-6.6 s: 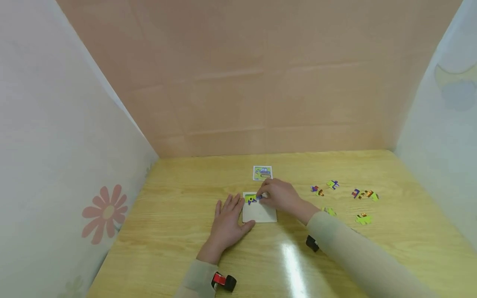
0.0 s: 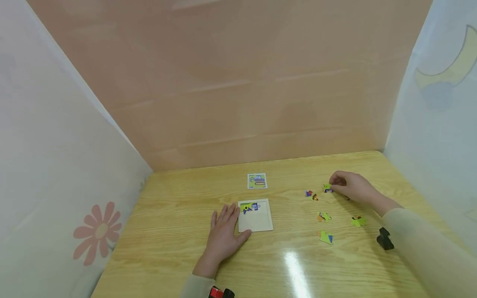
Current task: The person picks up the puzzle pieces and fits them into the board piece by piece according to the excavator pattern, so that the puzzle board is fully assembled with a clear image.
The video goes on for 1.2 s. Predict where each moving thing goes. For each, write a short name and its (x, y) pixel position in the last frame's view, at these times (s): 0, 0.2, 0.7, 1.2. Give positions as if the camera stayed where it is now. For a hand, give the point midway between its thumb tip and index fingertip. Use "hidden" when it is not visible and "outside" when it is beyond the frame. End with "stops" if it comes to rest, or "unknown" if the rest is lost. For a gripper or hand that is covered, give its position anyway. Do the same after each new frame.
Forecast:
lime corner puzzle piece with blue edge: (328, 188) (327, 187) (320, 184) (311, 182)
right hand: (336, 187) (336, 187) (327, 181) (318, 181)

